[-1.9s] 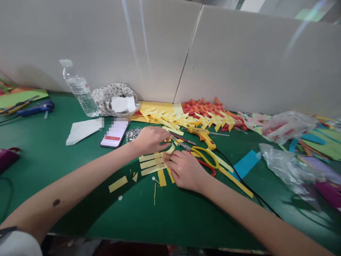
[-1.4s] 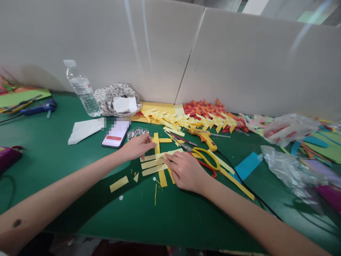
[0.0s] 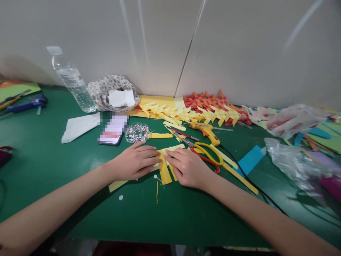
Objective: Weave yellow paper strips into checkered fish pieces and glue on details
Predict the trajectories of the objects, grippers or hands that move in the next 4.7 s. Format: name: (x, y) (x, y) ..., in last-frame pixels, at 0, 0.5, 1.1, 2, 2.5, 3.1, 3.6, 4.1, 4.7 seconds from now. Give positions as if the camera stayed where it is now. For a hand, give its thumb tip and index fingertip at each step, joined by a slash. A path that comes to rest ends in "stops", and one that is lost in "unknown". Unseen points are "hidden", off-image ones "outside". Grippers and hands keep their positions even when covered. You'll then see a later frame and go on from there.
woven yellow checkered paper piece: (164, 163) (166, 164) (168, 158) (161, 162) (161, 159) (154, 159) (159, 168) (161, 169) (161, 151)
left hand: (153, 168)/(163, 165) (153, 178)/(164, 176) (158, 180)/(167, 168) (151, 157)/(152, 160) (144, 152)/(162, 143) (141, 153)/(150, 154) (153, 161)/(153, 159) (144, 152)/(151, 153) (146, 144)/(152, 147)

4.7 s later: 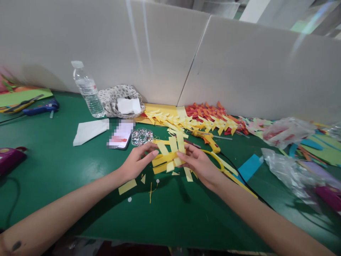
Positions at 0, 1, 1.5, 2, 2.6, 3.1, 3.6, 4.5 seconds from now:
woven yellow checkered paper piece: (168, 156) (169, 168) (171, 171) (171, 174) (170, 170) (164, 169) (161, 160) (157, 170)
left hand: (156, 149)/(159, 152) (164, 161)/(162, 162) (164, 168)/(164, 167) (168, 177)/(165, 174) (167, 172)/(158, 177) (168, 173)/(165, 176) (166, 165)/(167, 163) (164, 158)/(161, 158)
right hand: (178, 152)/(176, 148) (168, 168)/(167, 156) (172, 162)/(175, 165) (169, 167)/(174, 167) (173, 165)/(175, 154) (171, 165)/(176, 153) (169, 170)/(173, 154) (169, 168)/(167, 162)

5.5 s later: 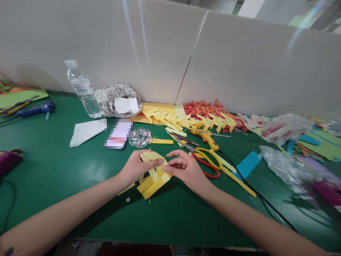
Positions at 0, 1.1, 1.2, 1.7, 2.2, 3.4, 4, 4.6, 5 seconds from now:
woven yellow checkered paper piece: (154, 175) (163, 162) (163, 163) (162, 169) (164, 166) (165, 160) (166, 159) (166, 161) (168, 162)
left hand: (164, 159)/(160, 160) (163, 158)/(160, 154) (163, 163)/(161, 155) (164, 165)/(160, 156) (166, 166)/(159, 155) (163, 161)/(160, 150) (161, 163)/(163, 158) stops
right hand: (164, 167)/(168, 157) (169, 162)/(170, 157) (170, 162)/(171, 157) (169, 167)/(170, 160) (165, 175)/(162, 161) (170, 162)/(174, 159) (171, 161)/(170, 162) (173, 161)/(169, 162) (174, 161)/(168, 161)

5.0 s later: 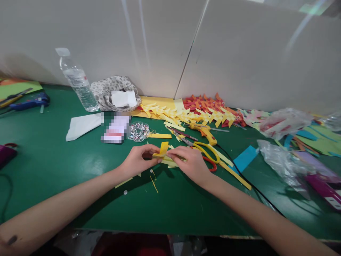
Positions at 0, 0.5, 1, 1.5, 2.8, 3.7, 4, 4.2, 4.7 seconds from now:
woven yellow checkered paper piece: (165, 156) (162, 159) (162, 161) (164, 165) (164, 152) (166, 162) (169, 162) (169, 161) (164, 159)
left hand: (161, 159)/(161, 153) (161, 154)/(159, 158) (162, 157)/(159, 160) (163, 162)/(161, 163) (161, 152)/(158, 149) (164, 155)/(161, 157) (164, 157)/(161, 159) (165, 159)/(159, 159) (165, 160)/(160, 160)
right hand: (172, 155)/(166, 155) (170, 156)/(165, 154) (168, 157)/(168, 156) (170, 159)/(169, 161) (168, 153)/(167, 149) (167, 157)/(167, 154) (169, 153)/(168, 154) (168, 154)/(167, 155) (166, 163)/(164, 159)

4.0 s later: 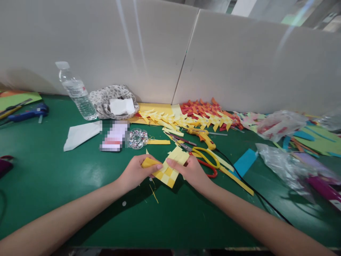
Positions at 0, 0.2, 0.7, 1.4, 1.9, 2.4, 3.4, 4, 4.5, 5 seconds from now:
woven yellow checkered paper piece: (168, 169) (168, 168) (163, 166) (162, 165) (148, 145) (145, 140) (158, 178) stops
left hand: (163, 165)/(160, 167) (163, 167)/(158, 167) (164, 168)/(159, 167) (161, 165)/(156, 168) (147, 148)/(141, 143) (144, 141)/(138, 138) (158, 175)/(148, 170) (157, 169)/(152, 168) (158, 184)/(158, 181) (151, 172)/(162, 172)
right hand: (167, 160)/(167, 161) (166, 161)/(166, 162) (164, 171)/(163, 166) (167, 170)/(165, 162) (169, 168)/(170, 160) (152, 186)/(143, 191) (169, 172)/(167, 171) (162, 188)/(163, 188) (161, 188)/(164, 188) (179, 161)/(165, 148)

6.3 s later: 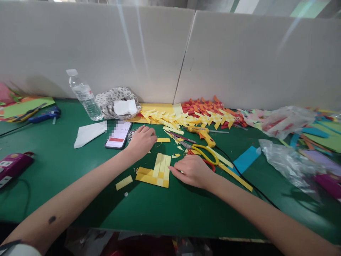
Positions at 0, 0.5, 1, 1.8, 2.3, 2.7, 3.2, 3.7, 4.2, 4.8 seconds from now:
small stack of golden yellow paper strips: (163, 140) (163, 140) (163, 142) (170, 146) (175, 146) (188, 129) (166, 146) (161, 141) (168, 145) (175, 149)
left hand: (154, 139)/(153, 141) (153, 138)/(152, 141) (151, 141)/(153, 143) (160, 141)/(159, 142) (155, 138)/(156, 142) (159, 128)/(161, 122) (170, 144)/(178, 138) (156, 143)/(160, 143) (159, 137)/(160, 139) (154, 160)/(156, 159)
right hand: (171, 167)/(180, 174) (171, 171)/(180, 176) (171, 174)/(181, 178) (181, 146)/(176, 158) (178, 144)/(181, 142) (191, 134)/(193, 132) (178, 150)/(177, 142) (165, 155)/(167, 148) (172, 149)/(174, 147) (189, 151)/(190, 148)

